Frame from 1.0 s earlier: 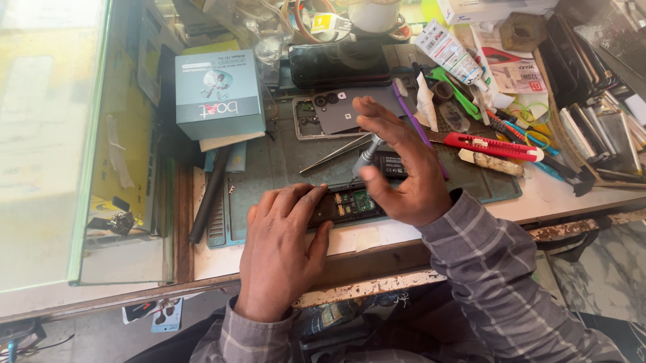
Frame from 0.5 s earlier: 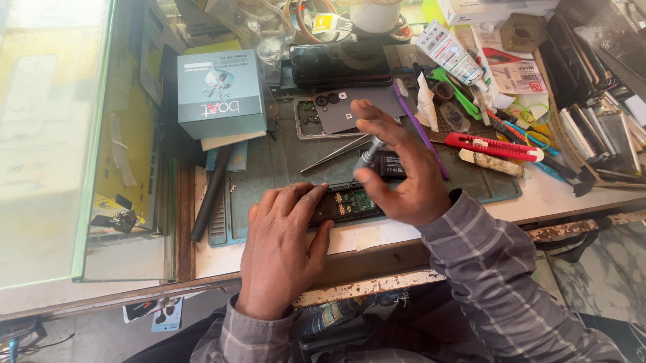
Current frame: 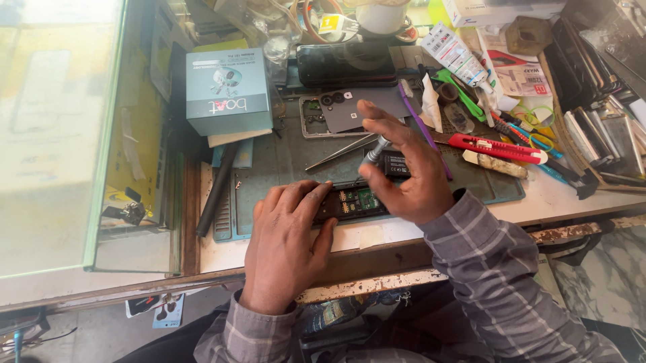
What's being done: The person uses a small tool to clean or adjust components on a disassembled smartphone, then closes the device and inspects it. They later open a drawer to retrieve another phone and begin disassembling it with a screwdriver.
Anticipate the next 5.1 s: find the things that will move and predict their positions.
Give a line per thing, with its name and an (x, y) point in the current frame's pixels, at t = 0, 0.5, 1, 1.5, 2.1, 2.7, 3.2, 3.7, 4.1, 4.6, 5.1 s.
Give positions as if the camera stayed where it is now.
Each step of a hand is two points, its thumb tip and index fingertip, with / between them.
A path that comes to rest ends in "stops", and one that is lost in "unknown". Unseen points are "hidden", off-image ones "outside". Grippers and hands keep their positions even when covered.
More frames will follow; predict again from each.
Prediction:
right hand: (372, 165)/(366, 123) (376, 166)/(365, 123) (364, 174)/(366, 123) (363, 177)/(371, 113) (372, 168)/(383, 105) (367, 171)/(369, 117) (369, 174)/(364, 128) (366, 176)/(367, 122) (362, 182)/(363, 131) (367, 178)/(363, 131) (371, 171)/(375, 116)

